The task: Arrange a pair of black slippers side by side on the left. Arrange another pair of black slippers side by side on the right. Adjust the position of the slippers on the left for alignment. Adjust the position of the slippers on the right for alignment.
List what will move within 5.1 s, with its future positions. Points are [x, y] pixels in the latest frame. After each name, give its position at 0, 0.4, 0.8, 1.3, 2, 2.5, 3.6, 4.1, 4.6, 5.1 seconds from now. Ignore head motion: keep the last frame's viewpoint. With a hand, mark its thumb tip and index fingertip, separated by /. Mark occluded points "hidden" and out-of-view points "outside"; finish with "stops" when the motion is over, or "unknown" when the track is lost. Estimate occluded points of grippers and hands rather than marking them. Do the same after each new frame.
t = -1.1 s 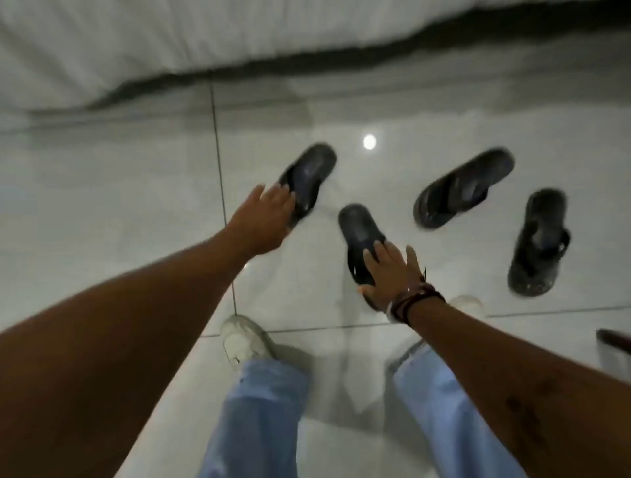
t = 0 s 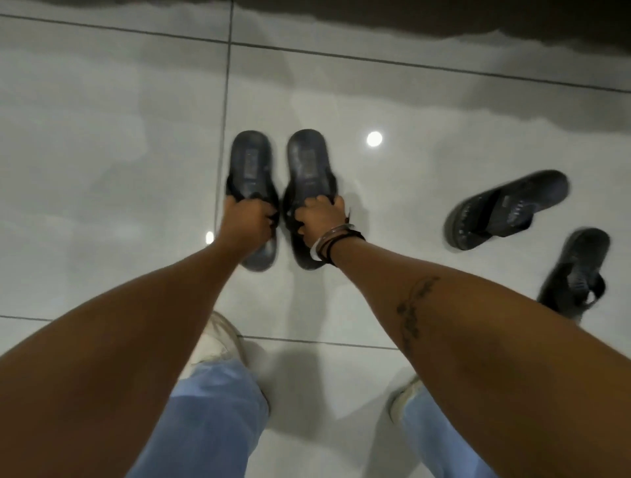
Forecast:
black flip-flop with rectangular logo: [252, 199] [256, 197] [256, 197] [256, 197] [256, 197] [237, 172] [203, 112] stops
black flip-flop with rectangular logo: [310, 198] [312, 193] [312, 193] [312, 193] [312, 193] [298, 176] [258, 119] stops
black flip-flop with patterned footbed: [505, 209] [505, 209] [514, 206] [449, 217] [447, 204] [447, 204] [447, 204] [445, 214] [455, 216] [476, 177]
black flip-flop with patterned footbed: [576, 279] [576, 279] [580, 287] [505, 228] [495, 216] [495, 216] [495, 216] [497, 224] [505, 233] [525, 178]
left hand: [265, 219]/[269, 220] [420, 229]/[423, 216] [509, 231]/[528, 214] [474, 233]/[467, 238] [342, 175]/[320, 167] [275, 177]/[269, 177] [339, 172]/[324, 132] [362, 228]/[360, 167] stops
right hand: [305, 228]/[299, 219] [524, 258]/[530, 239] [567, 299]/[572, 283] [503, 237]/[496, 230] [391, 214]/[399, 174] [362, 200]/[356, 149] [409, 190]/[427, 160] [473, 205]/[482, 218] [491, 210]/[492, 217] [508, 164]/[510, 170]

